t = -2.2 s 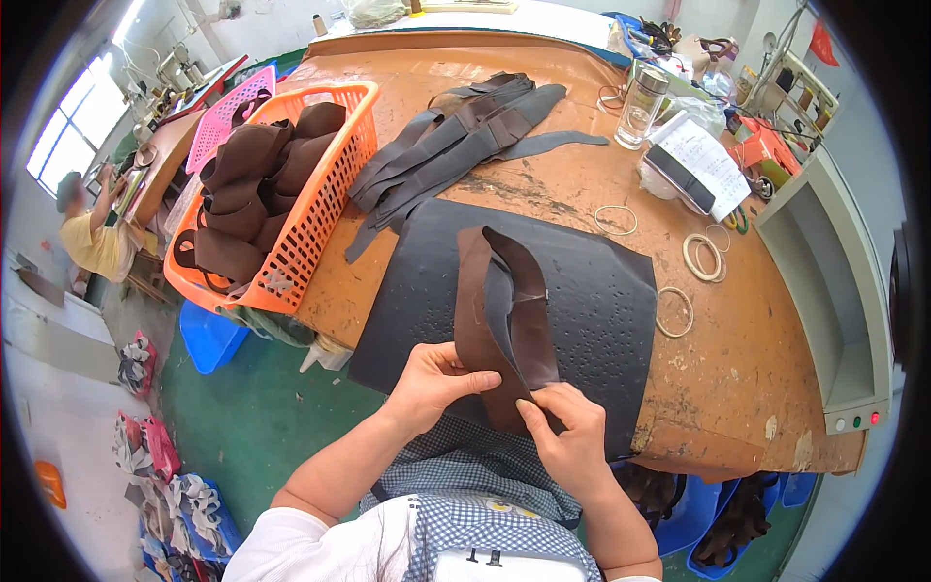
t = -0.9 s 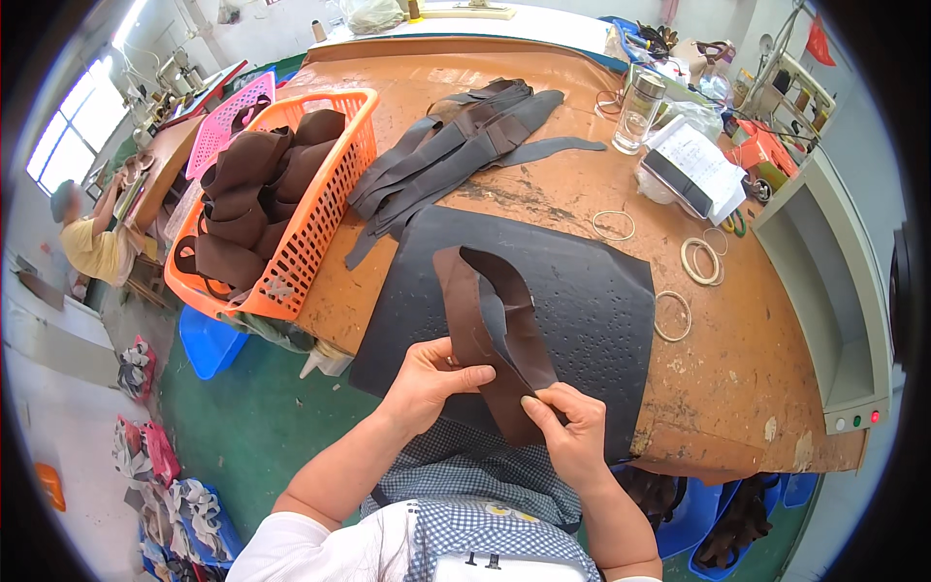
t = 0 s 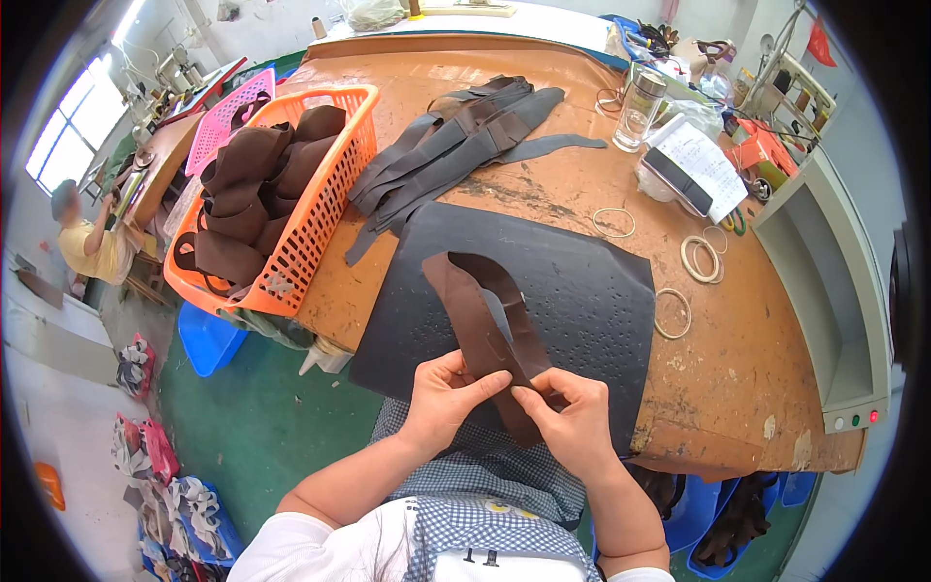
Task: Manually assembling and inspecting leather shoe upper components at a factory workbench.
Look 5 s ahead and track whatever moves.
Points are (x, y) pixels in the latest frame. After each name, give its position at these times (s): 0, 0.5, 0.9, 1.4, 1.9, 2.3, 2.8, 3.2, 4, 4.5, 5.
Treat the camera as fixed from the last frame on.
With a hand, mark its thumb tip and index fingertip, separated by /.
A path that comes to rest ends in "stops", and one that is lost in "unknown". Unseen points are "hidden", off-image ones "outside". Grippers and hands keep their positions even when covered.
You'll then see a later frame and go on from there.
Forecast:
brown leather shoe upper loop: (489, 340) (490, 342) (490, 345) (484, 341) (477, 340) (476, 339) (474, 342) (483, 348) (492, 358) (493, 373) (504, 374)
left hand: (502, 374)/(501, 361) (478, 352)/(471, 355) (477, 357)/(474, 349) (489, 360)/(491, 348) (491, 369)/(494, 354) (493, 376)/(495, 356) (494, 379)/(493, 362) (479, 358)/(482, 345) (480, 371)/(481, 356) (467, 360)/(466, 344) (475, 369)/(473, 350)
right hand: (519, 391)/(524, 391) (520, 397)/(528, 402) (523, 396)/(526, 399) (518, 388)/(518, 382) (514, 386)/(515, 381) (512, 386)/(515, 381) (510, 378)/(520, 384) (517, 390)/(524, 399) (508, 397)/(519, 402) (504, 407)/(514, 412) (510, 388)/(517, 397)

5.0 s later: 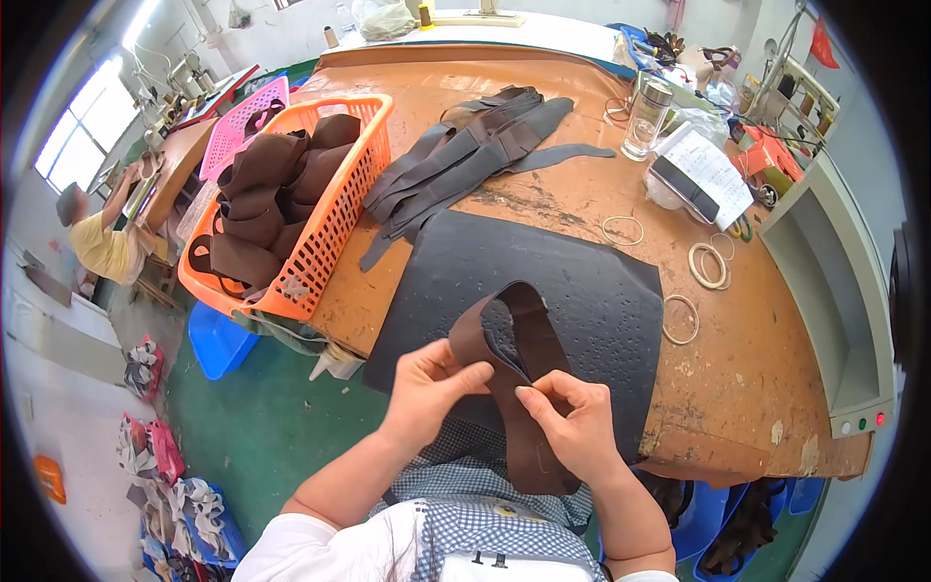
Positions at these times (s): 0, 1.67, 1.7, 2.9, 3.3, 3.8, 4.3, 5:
brown leather shoe upper loop: (515, 378) (516, 390) (516, 391) (509, 277) (526, 343) stops
left hand: (487, 373)/(485, 354) (485, 364)/(480, 350) (485, 362)/(481, 344) (532, 377)/(524, 364) (477, 400)/(501, 365) (514, 441)/(531, 414) (523, 442)/(535, 420) (523, 445)/(543, 415)
right hand: (521, 391)/(528, 401) (505, 398)/(511, 402) (506, 396)/(511, 400) (554, 411)/(554, 406) (580, 414)/(574, 385) (565, 432)/(560, 412) (563, 433)/(558, 413) (566, 425)/(565, 407)

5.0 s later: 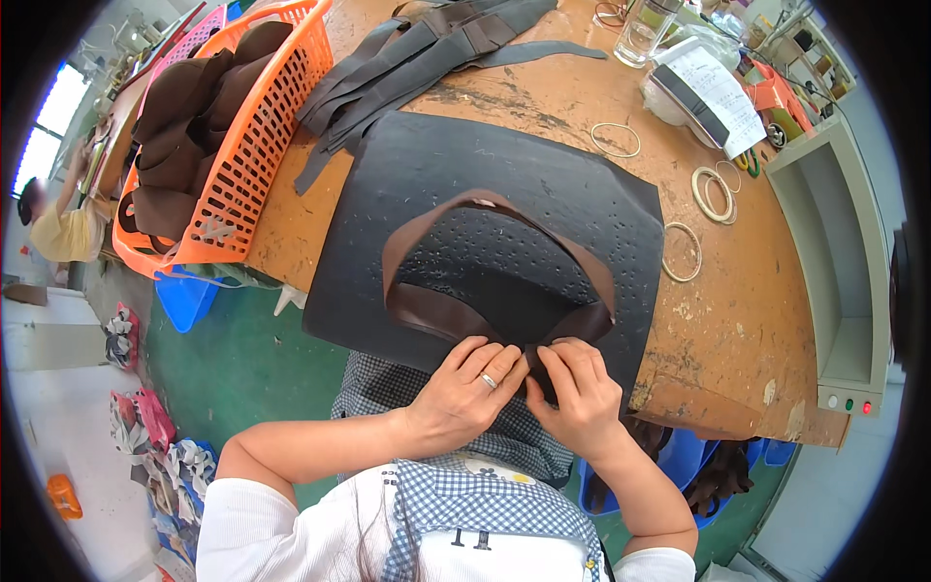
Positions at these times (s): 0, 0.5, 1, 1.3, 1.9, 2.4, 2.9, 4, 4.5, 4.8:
left hand: (496, 395)/(519, 361) (492, 396)/(523, 361) (482, 404)/(514, 367) (482, 401)/(513, 367) (483, 387)/(513, 351) (484, 375)/(509, 350) (491, 395)/(510, 368) (474, 345)/(478, 334) (484, 365)/(495, 351) (484, 369)/(499, 355)
right hand: (546, 373)/(545, 354) (544, 367)/(540, 351) (545, 368)/(540, 352) (545, 369)/(537, 352) (547, 373)/(535, 354) (540, 381)/(528, 358) (530, 390)/(526, 361) (502, 395)/(498, 359) (506, 397)/(512, 366) (505, 396)/(512, 366)

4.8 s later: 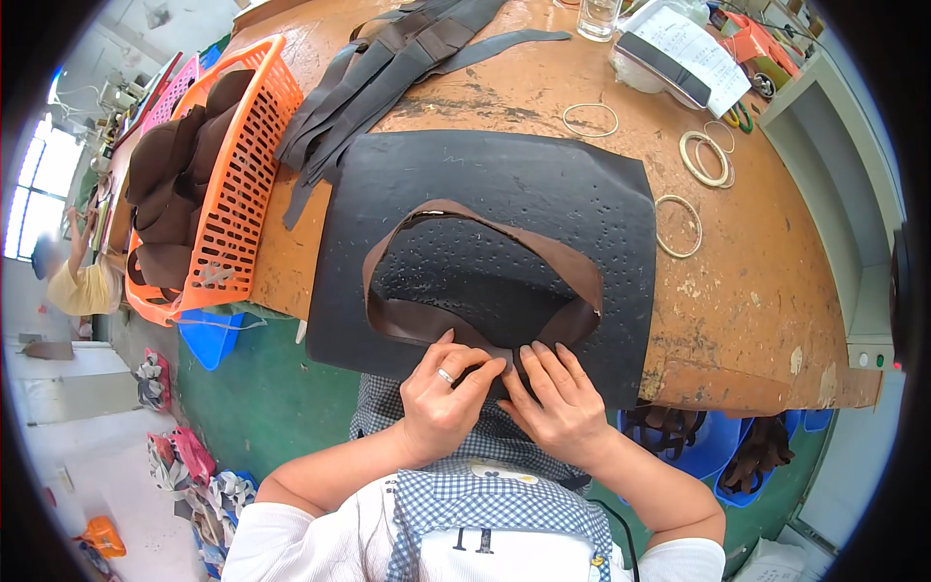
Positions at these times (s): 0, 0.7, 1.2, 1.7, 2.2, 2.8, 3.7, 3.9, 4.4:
brown leather shoe upper loop: (483, 284) (482, 286) (483, 286) (484, 284) (484, 284) (483, 281) (474, 282) (476, 306) (451, 323)
left hand: (483, 376)/(495, 361) (487, 371)/(500, 359) (486, 384)/(505, 362) (498, 399)/(510, 374) (494, 403)/(505, 382) (494, 394)/(516, 358) (535, 378)/(539, 345) (465, 248)/(460, 177) (494, 264)/(486, 250)
right hand: (509, 400)/(511, 370) (516, 403)/(524, 376) (518, 404)/(524, 376) (525, 400)/(524, 376) (531, 390)/(516, 353) (546, 389)/(527, 357) (551, 244)/(557, 234) (546, 252)/(557, 256) (528, 272)/(545, 267)

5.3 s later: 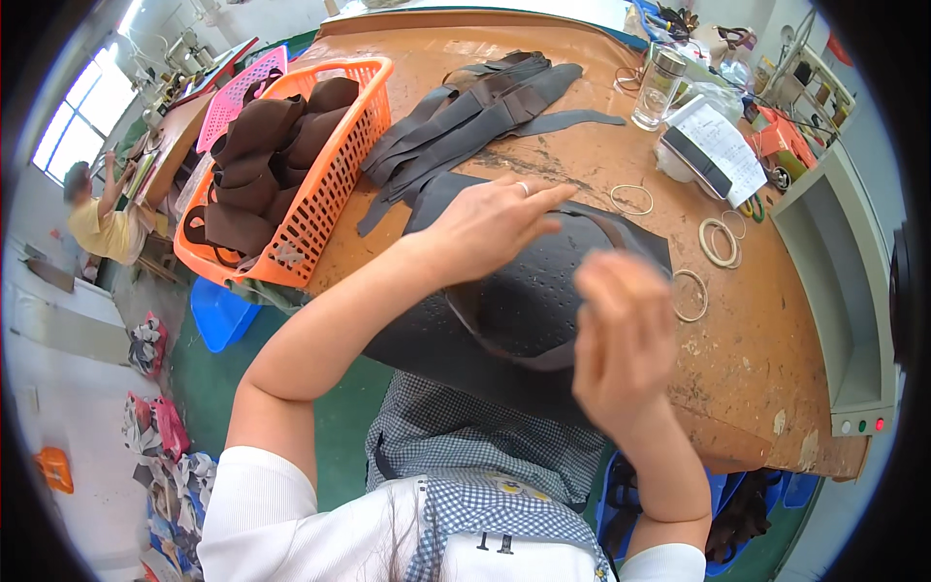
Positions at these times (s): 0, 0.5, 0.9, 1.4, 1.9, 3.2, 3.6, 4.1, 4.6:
brown leather shoe upper loop: (538, 291) (536, 321) (523, 343) (503, 308) (522, 297) (802, 302) (792, 338) stops
left hand: (546, 228)/(554, 201) (465, 379)/(482, 357) (440, 377)/(460, 355) (462, 378)/(479, 359) (489, 379)/(494, 369) (470, 285)/(469, 266) (462, 159)/(458, 148) (442, 150)/(441, 142) (447, 108)/(434, 102)
right hand: (581, 306)/(588, 269) (561, 382)/(557, 367) (523, 436)/(533, 375) (543, 399)/(541, 375) (523, 387)/(518, 372) (779, 324)/(784, 323) (623, 366)/(624, 352) unknown

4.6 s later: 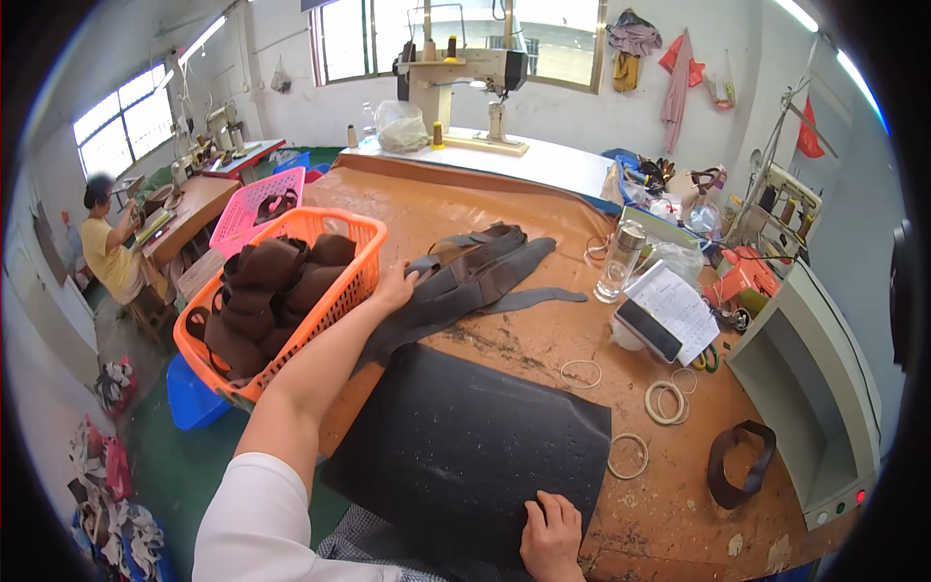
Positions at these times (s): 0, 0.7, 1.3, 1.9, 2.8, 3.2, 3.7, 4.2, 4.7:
long gray and brown leather strip: (419, 268) (433, 177) (462, 299) (462, 323) (457, 327) (458, 327) (461, 328) (447, 331) (453, 331)
left hand: (418, 272)/(408, 263) (430, 155)/(422, 167) (473, 355)/(471, 349) (450, 268)/(449, 263) (442, 263)/(444, 262) (443, 274)/(442, 273) (447, 273)/(447, 272) (442, 237)/(445, 232) (420, 233)/(422, 221)
right hand: (533, 521)/(530, 505) (530, 514)/(528, 502) (465, 326)/(463, 329) (460, 341)/(458, 341) (463, 340)/(454, 347) (466, 337)/(455, 346) (467, 336)/(456, 345) (460, 345)/(447, 351) (464, 353)/(450, 356)

